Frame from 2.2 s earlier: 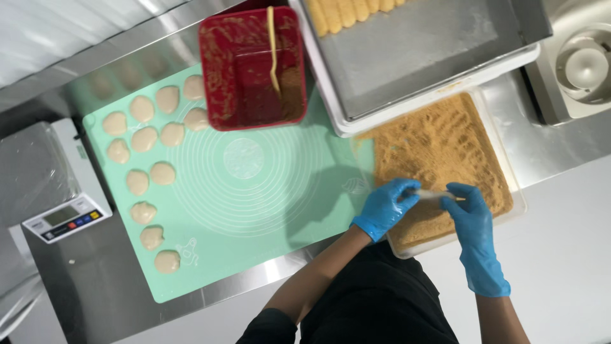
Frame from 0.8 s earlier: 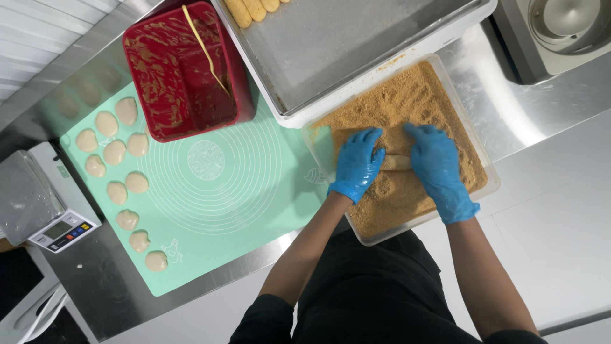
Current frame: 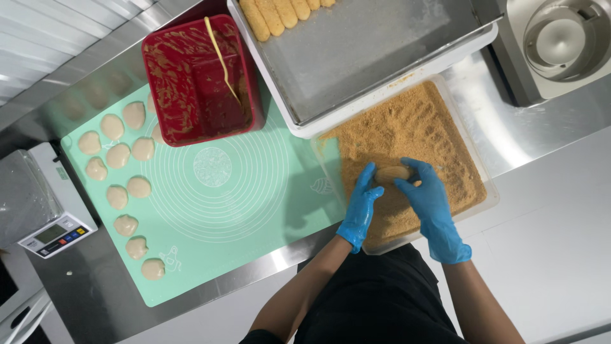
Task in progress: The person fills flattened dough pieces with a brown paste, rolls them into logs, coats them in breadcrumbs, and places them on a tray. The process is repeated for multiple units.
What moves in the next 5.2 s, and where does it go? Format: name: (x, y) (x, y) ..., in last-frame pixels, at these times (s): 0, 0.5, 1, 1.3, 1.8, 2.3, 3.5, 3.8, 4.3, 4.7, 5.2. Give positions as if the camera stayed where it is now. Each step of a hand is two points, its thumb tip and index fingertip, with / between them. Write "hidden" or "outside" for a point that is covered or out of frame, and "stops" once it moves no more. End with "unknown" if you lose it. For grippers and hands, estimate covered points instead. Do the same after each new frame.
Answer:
breadcrumb-coated dough log: (392, 175) (418, 162) outside outside outside outside outside outside outside hidden hidden
metal baking tray: (368, 43) (368, 43) (368, 43) (368, 43) (368, 43) (368, 43) outside (602, 90) outside hidden hidden
left hand: (381, 189)/(373, 163) (393, 166)/(400, 154) outside outside outside (315, 39)/(295, 4) (524, 145)/(503, 156) (520, 125)/(507, 142) (529, 154)/(528, 147) (285, 171)/(283, 160) (141, 178)/(132, 180)
right hand: (397, 181)/(405, 161) (414, 168)/(411, 146) outside outside outside outside outside outside outside (415, 158)/(406, 134) (275, 203)/(271, 187)

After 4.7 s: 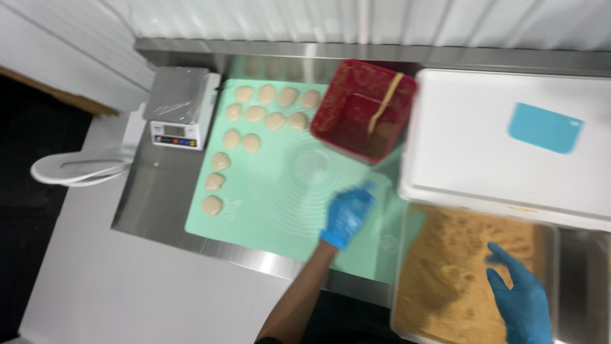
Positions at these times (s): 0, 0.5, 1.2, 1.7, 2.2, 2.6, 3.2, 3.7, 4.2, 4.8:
pale dough piece: (250, 142) (247, 128) (296, 177) (291, 177) (294, 180) (284, 182) (294, 194) (334, 154) (339, 153) (299, 132)
yellow spatula: (384, 104) (384, 104) (384, 104) (384, 104) (384, 104) (384, 104) (383, 103) (393, 107) (373, 119) (353, 132)
left hand: (366, 202)/(370, 193) (253, 131)/(246, 128) (302, 168)/(305, 158) (279, 174)/(286, 167) (274, 187)/(282, 184) (282, 170)/(302, 164) (301, 198)/(313, 192) (344, 150)/(356, 171) (344, 151)/(357, 166) (291, 135)/(319, 131)
right hand: (485, 269)/(490, 245) (349, 217)/(352, 204) (316, 168)/(317, 156) (296, 160)/(300, 138) (310, 174)/(305, 162) (298, 188)/(304, 183) (374, 108)/(373, 107) (381, 122)/(380, 121) (360, 132)/(363, 134) (365, 141)/(360, 127)

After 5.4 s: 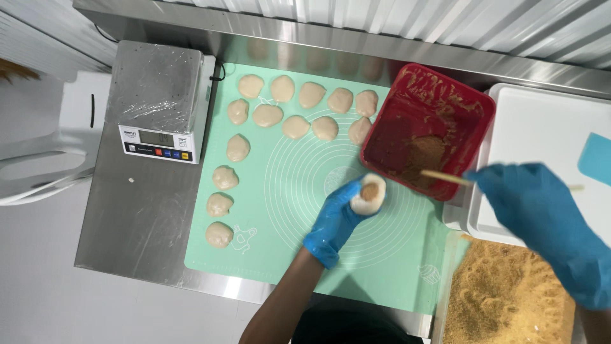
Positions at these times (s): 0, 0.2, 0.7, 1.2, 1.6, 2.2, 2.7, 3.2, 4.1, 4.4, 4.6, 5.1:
pale dough piece: (368, 194) (387, 218) (398, 201) (392, 206) (392, 195) (369, 203) (376, 196) (371, 207) (360, 234) (364, 241) (357, 240) (356, 234)
yellow spatula: (473, 182) (466, 156) (433, 151) (439, 157) (441, 210) (445, 116) stops
left hand: (355, 182)/(371, 180) (387, 207)/(397, 214) (397, 181)/(407, 205) (385, 182)/(402, 195) (362, 177)/(398, 176) (367, 201)/(370, 182) (365, 205)/(373, 183) (354, 190)/(374, 183) (349, 216)/(359, 205) (345, 252)/(352, 216) (351, 243)/(359, 227) (350, 241)/(350, 232)
right hand: (483, 189)/(471, 181) (448, 163)/(447, 157) (415, 161)/(414, 164) (436, 159)/(431, 160) (446, 221)/(426, 196) (399, 170)/(392, 161) (399, 182)/(386, 183) (387, 229)/(377, 202) (366, 250)/(371, 235) (372, 252)/(373, 236) (365, 247)/(366, 232) (363, 244)/(366, 233)

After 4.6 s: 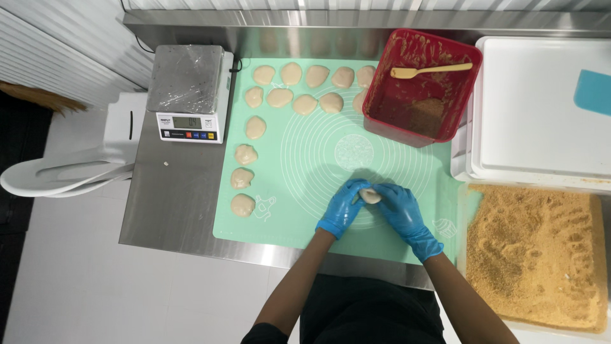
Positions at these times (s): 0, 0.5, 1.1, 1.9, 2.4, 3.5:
pale dough piece: (369, 196) (368, 192) (374, 185) (374, 174) hidden (384, 166)
left hand: (364, 200)/(370, 184) (363, 199)/(362, 191) (364, 191)/(368, 180) (365, 180)/(370, 167) (380, 195)/(398, 184) (374, 182)/(384, 153)
right hand: (377, 202)/(377, 186) (375, 200)/(377, 190) (376, 195)/(380, 177) (381, 182)/(378, 164) (411, 174)/(410, 158) (401, 181)/(405, 162)

